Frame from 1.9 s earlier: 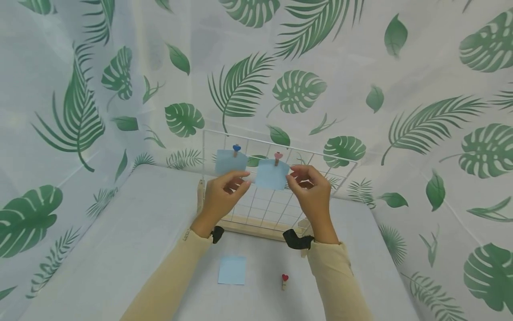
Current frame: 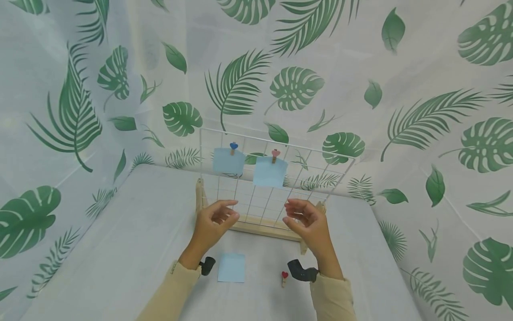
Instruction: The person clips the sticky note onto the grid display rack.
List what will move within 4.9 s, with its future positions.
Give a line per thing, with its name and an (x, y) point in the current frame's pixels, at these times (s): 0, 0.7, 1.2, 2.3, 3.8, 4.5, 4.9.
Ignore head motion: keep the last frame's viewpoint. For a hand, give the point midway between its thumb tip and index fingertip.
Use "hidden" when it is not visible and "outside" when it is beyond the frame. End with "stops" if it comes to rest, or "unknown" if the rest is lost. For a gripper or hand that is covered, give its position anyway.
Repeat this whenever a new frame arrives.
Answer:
left hand: (247, 209) (246, 219) (245, 226) (243, 238) (236, 247) (234, 251) (233, 253)
right hand: (295, 210) (296, 223) (297, 231) (299, 245) (298, 263) (295, 271) (294, 272)

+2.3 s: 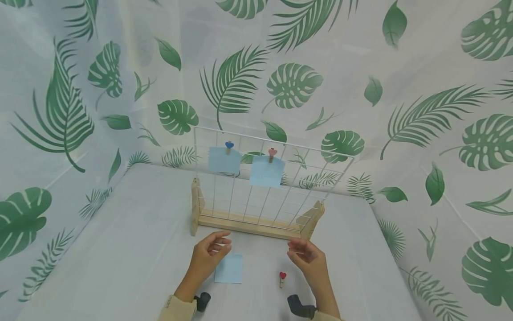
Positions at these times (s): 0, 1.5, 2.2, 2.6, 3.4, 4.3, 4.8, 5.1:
light blue sticky note: (229, 269) (229, 269) (229, 269) (229, 269) (230, 269) (233, 268) (237, 263) (238, 259)
red heart clothespin: (282, 279) (282, 279) (282, 279) (282, 277) (282, 276) (287, 274) (290, 267) (293, 262)
left hand: (241, 239) (233, 247) (231, 251) (230, 254) (228, 257) (233, 253) (236, 248) (238, 245)
right hand: (296, 245) (297, 263) (293, 272) (292, 273) (292, 274) (295, 270) (298, 265) (300, 261)

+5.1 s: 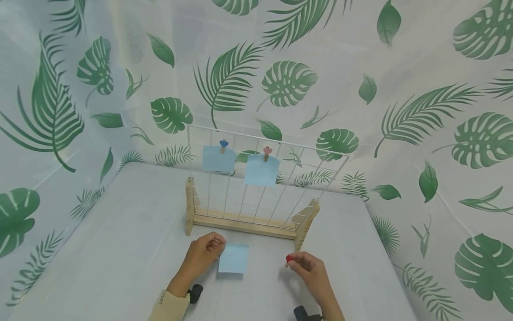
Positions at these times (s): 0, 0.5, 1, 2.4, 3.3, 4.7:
light blue sticky note: (233, 259) (238, 255) (243, 249) (256, 240) (262, 234) (272, 226)
red heart clothespin: (289, 261) (292, 253) (297, 244) (304, 233) (306, 226) (310, 216)
left hand: (233, 244) (238, 240) (244, 235) (257, 224) (263, 217) (273, 209)
right hand: (295, 260) (299, 252) (304, 242) (312, 231) (314, 224) (319, 215)

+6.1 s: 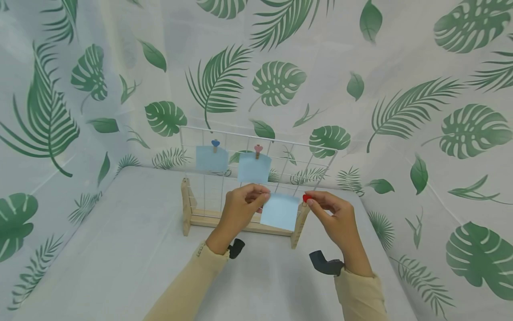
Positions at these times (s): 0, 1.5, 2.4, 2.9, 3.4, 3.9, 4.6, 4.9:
light blue sticky note: (280, 212) (284, 200) (288, 192) (289, 188) (291, 184) (293, 182) (295, 176) (294, 174)
red heart clothespin: (305, 199) (303, 186) (307, 176) (310, 169) (310, 165) (310, 164) (308, 159) (306, 159)
left hand: (278, 195) (284, 185) (287, 176) (287, 172) (289, 169) (291, 167) (293, 163) (292, 161)
right hand: (315, 197) (314, 184) (318, 174) (321, 167) (322, 162) (323, 161) (323, 157) (319, 157)

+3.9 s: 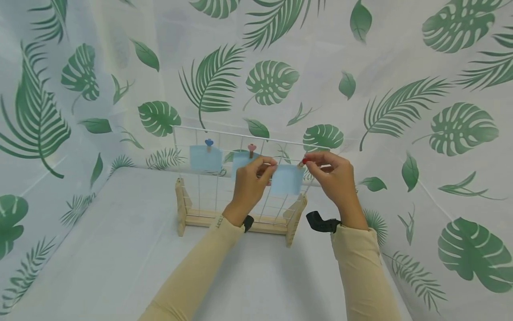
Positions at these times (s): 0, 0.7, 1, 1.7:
right hand: (316, 159) (316, 155) (312, 155) (306, 154)

